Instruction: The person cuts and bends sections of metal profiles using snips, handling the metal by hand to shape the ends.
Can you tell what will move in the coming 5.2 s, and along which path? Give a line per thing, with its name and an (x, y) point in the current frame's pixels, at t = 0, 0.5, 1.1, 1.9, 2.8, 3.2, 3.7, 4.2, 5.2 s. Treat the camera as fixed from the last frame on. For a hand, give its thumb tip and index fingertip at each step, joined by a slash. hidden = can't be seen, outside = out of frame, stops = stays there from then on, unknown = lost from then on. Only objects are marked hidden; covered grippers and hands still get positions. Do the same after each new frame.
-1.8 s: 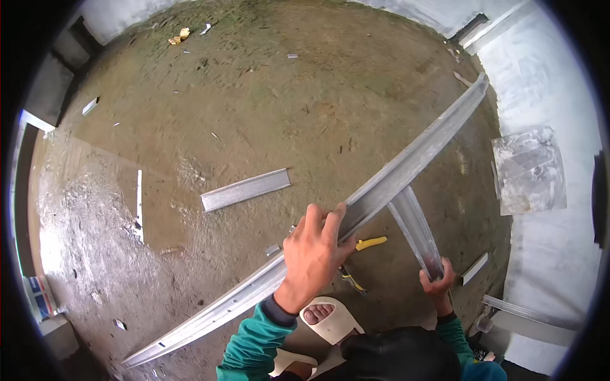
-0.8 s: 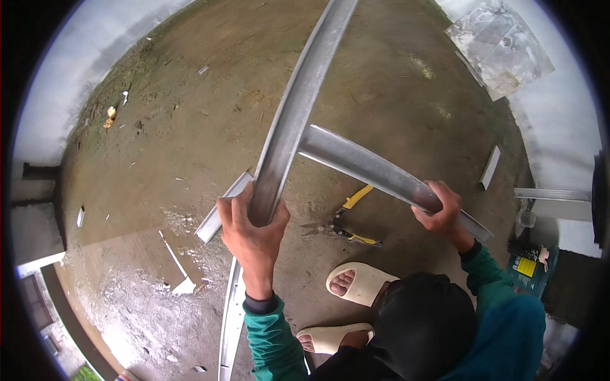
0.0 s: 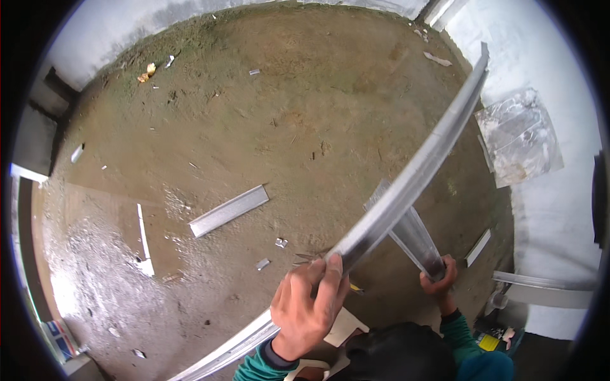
long metal channel profile: (329, 269) (338, 271) (300, 238) (289, 236) (272, 225) (305, 247) (354, 276) (352, 278) (271, 245)
shorter metal channel with notched end: (431, 263) (434, 266) (433, 261) (424, 260) (424, 250) (432, 256) (456, 268) (455, 272) (444, 252)
left hand: (335, 276)/(332, 256) (339, 285)/(333, 258) (312, 248)/(300, 221) (308, 242)/(293, 215) (298, 224)/(285, 201) (323, 252)/(315, 224) (348, 289)/(351, 265) (343, 291)/(343, 265) (312, 253)/(298, 224)
right hand: (425, 274)/(439, 260) (424, 272)/(442, 264) (424, 269)/(442, 256) (416, 270)/(432, 253) (420, 259)/(432, 238) (428, 264)/(441, 242) (445, 277)/(459, 261) (443, 282)/(458, 269) (440, 268)/(456, 249)

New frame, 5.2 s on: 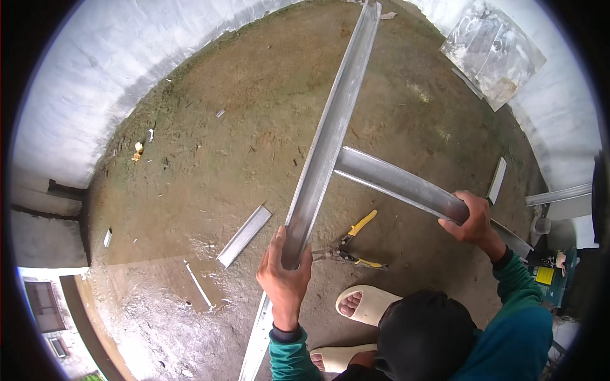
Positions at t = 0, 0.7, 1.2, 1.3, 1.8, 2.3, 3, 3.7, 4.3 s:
long metal channel profile: (291, 252) (271, 246) (261, 305) (261, 305) (261, 305) (253, 313) (267, 334) (272, 343) (268, 353)
shorter metal channel with notched end: (443, 204) (424, 195) (239, 250) (218, 300) outside (300, 366) (311, 373) (291, 377) outside
left hand: (304, 248)/(281, 229) (289, 220)/(273, 207) (267, 254)/(229, 249) (218, 267)/(177, 263) outside (298, 358)/(278, 364) (273, 346)/(268, 352) (266, 366)/(275, 352) (264, 372)/(271, 360)
right hand: (445, 221)/(454, 197) (424, 211)/(432, 190) (258, 262)/(238, 246) (218, 318)/(195, 317) outside (263, 304)/(249, 303) (278, 320)/(264, 320) (286, 320)/(267, 321) (284, 330)/(264, 331)

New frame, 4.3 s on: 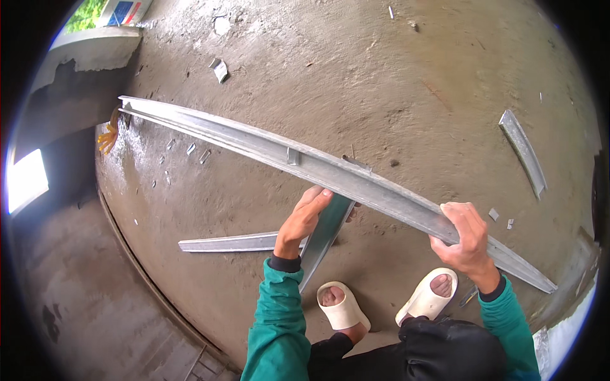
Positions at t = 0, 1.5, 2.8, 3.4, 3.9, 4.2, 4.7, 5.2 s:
long metal channel profile: (374, 192) (380, 165) (460, 165) stops
shorter metal channel with notched end: (319, 242) (308, 241) (343, 278) (357, 275) (358, 280) stops
yellow-handled tin snips: (471, 293) (471, 293) (490, 276) (463, 279) (455, 279) (455, 280) (450, 279) (450, 280)
left hand: (329, 190)/(348, 190) (329, 187)/(346, 179) (406, 223)/(398, 216) (425, 231)/(415, 224) (429, 240)/(420, 232) (428, 242)/(421, 235) (428, 241)/(422, 234) (421, 248)/(414, 239)
right hand: (439, 232)/(446, 207) (443, 215)/(449, 188) (477, 285)/(508, 272) (468, 301)/(471, 273) (466, 305)/(470, 275) (467, 307)/(472, 274) (459, 312)/(471, 272) (460, 310)/(467, 273)

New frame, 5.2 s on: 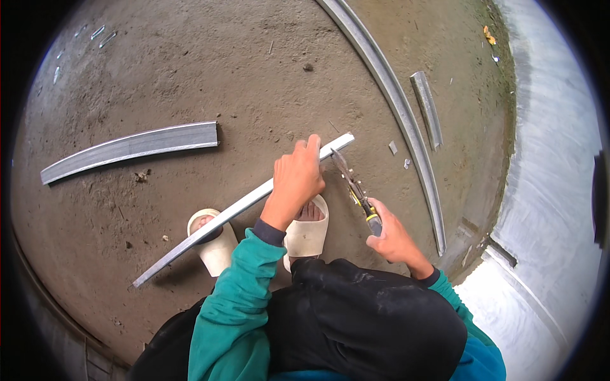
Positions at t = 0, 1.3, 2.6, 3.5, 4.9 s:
shorter metal channel with notched end: (243, 204) (227, 213) (225, 210) (222, 210) (211, 183)
yellow-handled tin snips: (360, 195) (348, 193) (345, 191) (345, 191) (330, 171)
left hand: (320, 165)/(314, 153) (295, 172)/(296, 160) (292, 169)/(295, 156) (291, 171)/(295, 158) (295, 134)/(269, 132)
right hand: (371, 237)/(370, 200) (346, 220)/(358, 214) (344, 226)/(353, 209) (345, 220)/(358, 218) (334, 207)/(351, 206)

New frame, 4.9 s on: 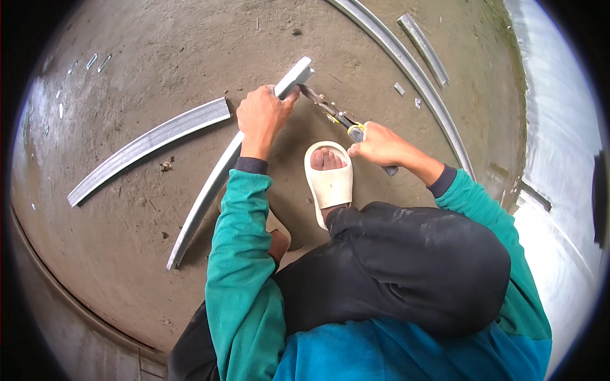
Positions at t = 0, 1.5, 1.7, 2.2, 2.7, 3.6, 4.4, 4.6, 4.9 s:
shorter metal channel with notched end: (233, 152) (228, 160) (227, 162) (226, 162) (229, 162) (212, 177) (219, 191) (214, 195) (220, 195)
yellow-handled tin snips: (341, 119) (340, 123) (339, 123) (343, 120) (341, 120) (366, 143) (376, 118) stops
left hand: (300, 91)/(277, 97) (294, 102)/(276, 99) (296, 104)/(276, 100) (293, 97)/(277, 95) (295, 98)/(279, 94) (287, 117)/(271, 115) (293, 150)/(283, 143) (292, 149)/(280, 140) (294, 152)/(284, 136)
right hand: (353, 151)/(369, 149) (356, 150)/(364, 150) (354, 152)/(361, 153) (355, 146)/(362, 145) (350, 149)/(361, 150) (381, 166)/(381, 148) (310, 111)/(304, 99) (305, 107)/(306, 98) (307, 105)/(311, 103)

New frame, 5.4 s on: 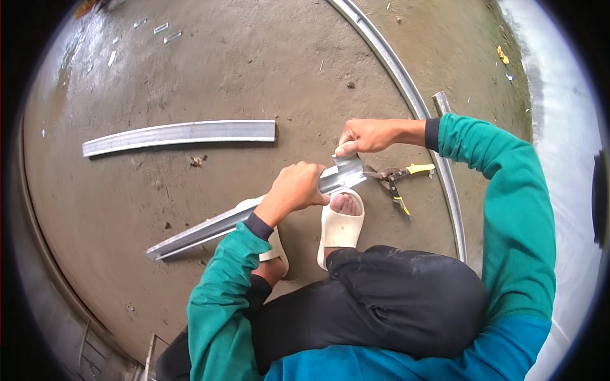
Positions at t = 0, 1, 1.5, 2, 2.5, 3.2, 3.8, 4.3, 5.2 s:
shorter metal channel with notched end: (251, 211) (250, 180) (214, 193) (173, 206) (180, 133) (165, 127) (165, 127) (179, 128) (179, 134)
yellow-handled tin snips: (396, 181) (396, 181) (396, 181) (396, 181) (396, 181) (396, 181) (396, 181) (396, 181) (345, 181)
left hand: (323, 195)/(317, 175) (304, 163)/(292, 157) (282, 172)/(275, 145) (268, 169)/(273, 134) (226, 128)/(241, 112) (201, 127)/(203, 105) (196, 129)/(193, 132) (226, 145)/(227, 156) (215, 135)/(224, 132)
right hand: (339, 154)/(353, 154) (331, 140)/(326, 146) (318, 142)/(313, 137) (393, 118)/(383, 114) (398, 185)/(417, 159) (401, 209)/(416, 158) (398, 210)/(413, 161) (400, 208)/(414, 165) (381, 222)/(351, 186)

